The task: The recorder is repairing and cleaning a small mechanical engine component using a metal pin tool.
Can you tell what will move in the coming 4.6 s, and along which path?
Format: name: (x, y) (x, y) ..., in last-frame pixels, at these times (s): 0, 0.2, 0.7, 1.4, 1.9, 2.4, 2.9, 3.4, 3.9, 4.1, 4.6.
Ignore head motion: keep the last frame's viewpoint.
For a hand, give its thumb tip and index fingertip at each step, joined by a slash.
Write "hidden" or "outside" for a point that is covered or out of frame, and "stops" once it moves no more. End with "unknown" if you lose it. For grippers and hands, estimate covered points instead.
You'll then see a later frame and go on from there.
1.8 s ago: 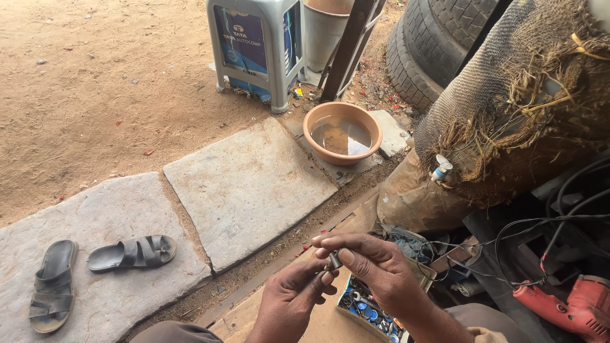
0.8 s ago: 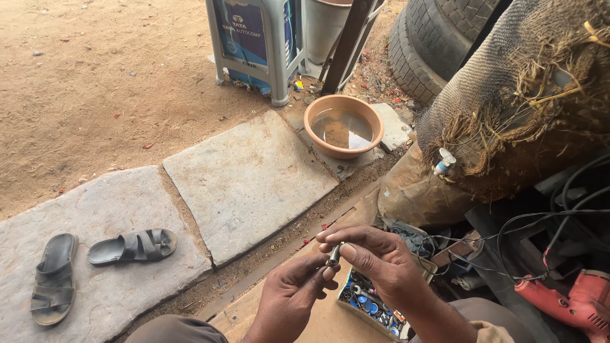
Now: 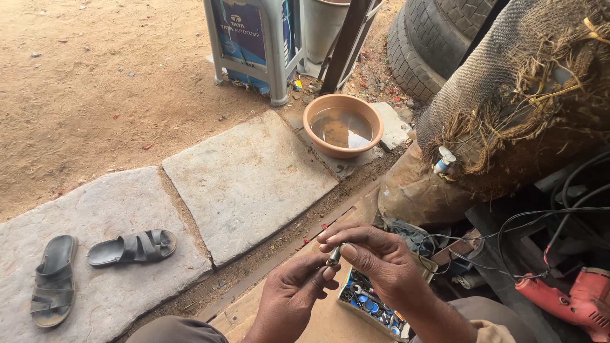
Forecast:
right hand: (348, 251)/(333, 246) (347, 251)/(331, 246) (341, 255)/(332, 247) (342, 257)/(335, 248) (343, 251)/(330, 246) (338, 257)/(328, 251) stops

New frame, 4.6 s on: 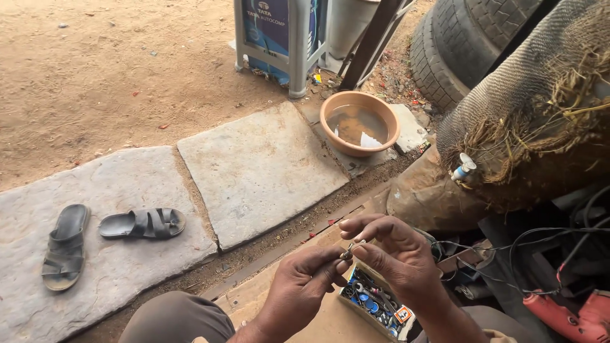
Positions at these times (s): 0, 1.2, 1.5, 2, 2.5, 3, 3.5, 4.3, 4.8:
left hand: (343, 266)/(349, 257) (345, 267)/(351, 259) (347, 268)/(351, 262) (344, 266)/(348, 258) (344, 267)/(348, 259) (339, 261)/(347, 250) (339, 261)/(347, 248) (340, 261)/(345, 253) (339, 260)/(340, 248)

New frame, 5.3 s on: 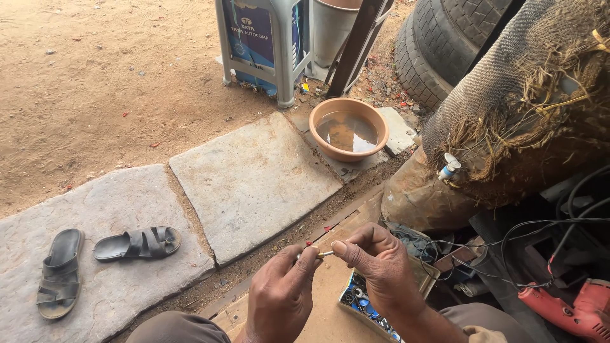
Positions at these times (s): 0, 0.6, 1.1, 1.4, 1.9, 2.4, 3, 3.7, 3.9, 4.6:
small brass valve component: (311, 255) (313, 254) (316, 266) (317, 268) (316, 267) (317, 269) (316, 265) (316, 263) stops
metal pin tool: (330, 252) (333, 252) (324, 265) (323, 267) (324, 271) (326, 273) (334, 263) (333, 263) stops
left hand: (317, 265)/(314, 247) (316, 262)/(317, 244) (316, 274)/(319, 258) (317, 276)/(321, 261) (317, 277)/(315, 264) (319, 278)/(319, 256) (318, 276)/(311, 268) (317, 271)/(314, 258) (315, 271)/(314, 257) (311, 270)/(310, 257)
right hand: (343, 249)/(351, 245) (339, 261)/(335, 245) (332, 280)/(322, 264) (331, 284)/(322, 267) (329, 283)/(325, 264) (335, 283)/(328, 265) (343, 274)/(336, 254) (337, 273)/(337, 256) (338, 271)/(338, 256) (334, 268)/(336, 258)

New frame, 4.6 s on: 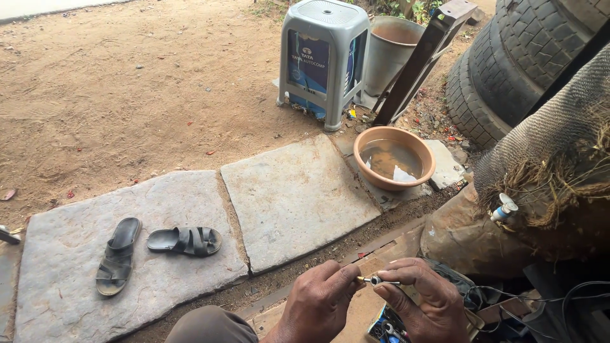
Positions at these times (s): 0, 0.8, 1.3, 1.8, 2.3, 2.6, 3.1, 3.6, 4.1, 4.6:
metal pin tool: (376, 280) (374, 278) (390, 274) (375, 281) (381, 282) (372, 285) (368, 288) (368, 286) (368, 284) (376, 284)
right hand: (381, 289)/(383, 279) (382, 288)/(382, 274) (404, 284)/(397, 268) (392, 289)/(381, 276) (376, 290)/(377, 275) (371, 293)/(375, 284) (369, 295)/(372, 288) (369, 293)/(372, 288) (370, 293)/(373, 286) (374, 290)/(378, 286)

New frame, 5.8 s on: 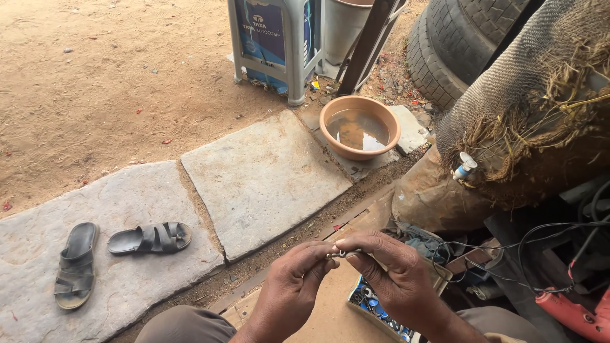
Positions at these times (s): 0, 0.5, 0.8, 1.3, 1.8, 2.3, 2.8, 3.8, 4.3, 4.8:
small brass valve component: (331, 255) (332, 258) (329, 258) (330, 259) (330, 259) (331, 260) (330, 262) (311, 251) (307, 250) (302, 245)
left hand: (333, 264)/(338, 253) (332, 266)/(341, 254) (332, 267)/(339, 257) (331, 268)/(340, 256) (331, 268)/(339, 256) (329, 267)/(338, 258) (329, 268)/(336, 257) (301, 236)/(312, 231) (295, 232)/(303, 234) (286, 227)/(303, 230)

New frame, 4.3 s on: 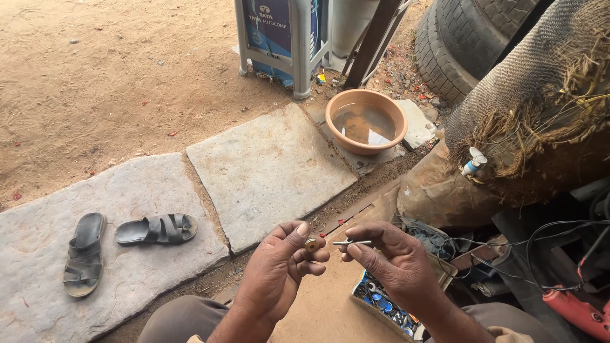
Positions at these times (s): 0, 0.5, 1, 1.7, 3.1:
small brass valve component: (311, 244) (305, 239) (306, 239) (312, 240) (333, 243)
left hand: (299, 226)/(307, 228) (290, 221)/(307, 224) (295, 223)/(307, 226) (297, 224)/(316, 227) (325, 247)/(333, 233)
right hand: (357, 251)/(350, 235) (358, 251)/(351, 234) (356, 251)/(350, 235) (360, 249)/(350, 236) (337, 256)/(336, 232)

